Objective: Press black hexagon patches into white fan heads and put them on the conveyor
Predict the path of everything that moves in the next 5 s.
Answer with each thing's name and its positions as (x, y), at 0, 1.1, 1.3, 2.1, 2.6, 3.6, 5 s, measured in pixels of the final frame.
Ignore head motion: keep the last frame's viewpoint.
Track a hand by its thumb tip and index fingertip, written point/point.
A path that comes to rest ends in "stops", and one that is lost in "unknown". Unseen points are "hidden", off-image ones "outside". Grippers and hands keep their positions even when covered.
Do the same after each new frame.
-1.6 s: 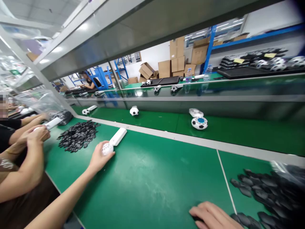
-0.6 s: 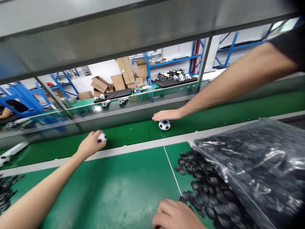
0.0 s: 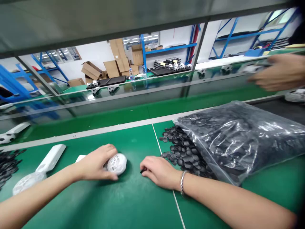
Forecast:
white soccer-ball handheld fan: (113, 163) (137, 159) (138, 159) (138, 161) (137, 162) (140, 162) (139, 159)
black hexagon patch: hidden hidden hidden (161, 157) (150, 168) (145, 177) hidden
left hand: (117, 178)/(118, 159) (152, 171)/(147, 148) (152, 169)/(148, 149) (135, 166)/(147, 150) (150, 177)/(148, 150) (149, 180)/(152, 156) (143, 177)/(153, 157)
right hand: (143, 174)/(142, 172) (149, 168)/(150, 161) (148, 168)/(147, 151) (163, 159)/(164, 160) (153, 169)/(151, 170) (168, 148)/(169, 149) (155, 167)/(152, 168)

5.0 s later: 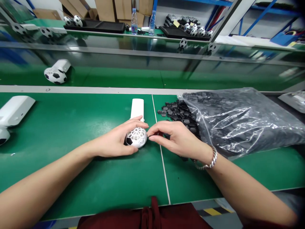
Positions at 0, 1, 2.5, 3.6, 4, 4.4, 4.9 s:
white soccer-ball handheld fan: (137, 129) (135, 128) (144, 128) (141, 126) (141, 125) (118, 49) (101, 48)
black hexagon patch: (148, 136) (142, 141) (129, 139) (128, 138) (128, 137) hidden hidden
left hand: (134, 147)/(149, 128) (144, 145)/(147, 131) (135, 142)/(143, 125) (139, 140)/(143, 124) (139, 139)/(142, 125) (119, 83)/(114, 73) (96, 94)/(89, 77)
right hand: (152, 139)/(148, 139) (143, 141)/(147, 141) (148, 136)/(147, 137) (142, 136)/(143, 137) (140, 136)/(143, 137) (167, 118)/(167, 114) (170, 117)/(166, 117)

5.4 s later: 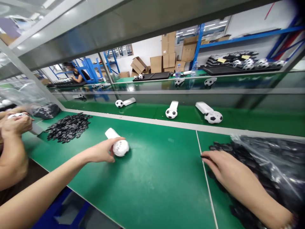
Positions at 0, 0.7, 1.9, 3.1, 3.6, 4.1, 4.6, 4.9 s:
white soccer-ball handheld fan: (119, 144) (186, 160) (178, 160) (181, 160) (183, 159) stops
black hexagon patch: (203, 156) (191, 171) (188, 169) (196, 167) (196, 166) (193, 169) (191, 168) (190, 166)
left hand: (114, 158)/(125, 141) (192, 174)/(190, 148) (192, 173)/(183, 145) (177, 165)/(186, 149) (182, 168)/(185, 147) (191, 175)/(189, 148) (191, 171)/(189, 149) (191, 169)/(188, 149)
right hand: (205, 159)/(202, 156) (199, 172)/(201, 174) (193, 171)/(194, 171) (198, 171)/(192, 166) (200, 169)/(193, 167) (199, 172)/(194, 170) (194, 169)/(194, 154) (193, 167)/(192, 153)

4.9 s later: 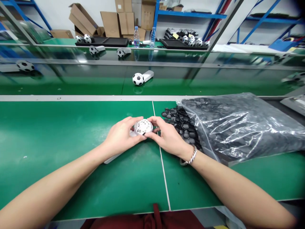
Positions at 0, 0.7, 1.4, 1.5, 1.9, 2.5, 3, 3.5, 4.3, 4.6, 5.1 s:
white soccer-ball handheld fan: (142, 128) (138, 131) (138, 131) (139, 132) (139, 133) (137, 132) (139, 130) (137, 130) (139, 131) (139, 130) (137, 123)
black hexagon patch: (144, 134) (137, 138) hidden hidden hidden hidden hidden hidden hidden hidden hidden
black hexagon patch: hidden hidden hidden hidden hidden hidden (158, 122) (153, 131) (144, 143) (143, 142) (137, 134)
left hand: (145, 136)/(144, 119) (130, 134)/(146, 121) (148, 142)/(147, 123) (147, 142)/(147, 124) (147, 146)/(148, 126) (145, 147)/(149, 126) (136, 146)/(150, 128) (132, 145)/(149, 131) (145, 149)/(150, 134) (144, 146)/(147, 131) (141, 138)/(142, 124)
right hand: (146, 134)/(146, 122) (163, 134)/(160, 137) (148, 138)/(145, 132) (147, 139)/(144, 125) (157, 123)/(154, 119) (173, 120)/(168, 120) (159, 123)/(157, 123) (154, 132)/(152, 132) (145, 143)/(148, 144) (143, 144)/(148, 142) (163, 123)/(163, 123)

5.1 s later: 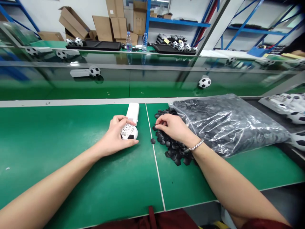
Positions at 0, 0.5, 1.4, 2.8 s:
white soccer-ball handheld fan: (131, 126) (134, 127) (135, 134) (116, 78)
left hand: (135, 141)/(135, 127) (136, 141)/(134, 126) (135, 145)/(140, 132) (119, 87)/(112, 80)
right hand: (156, 125)/(156, 124) (154, 125)/(152, 127) (136, 144)/(139, 142) (144, 133)/(144, 132)

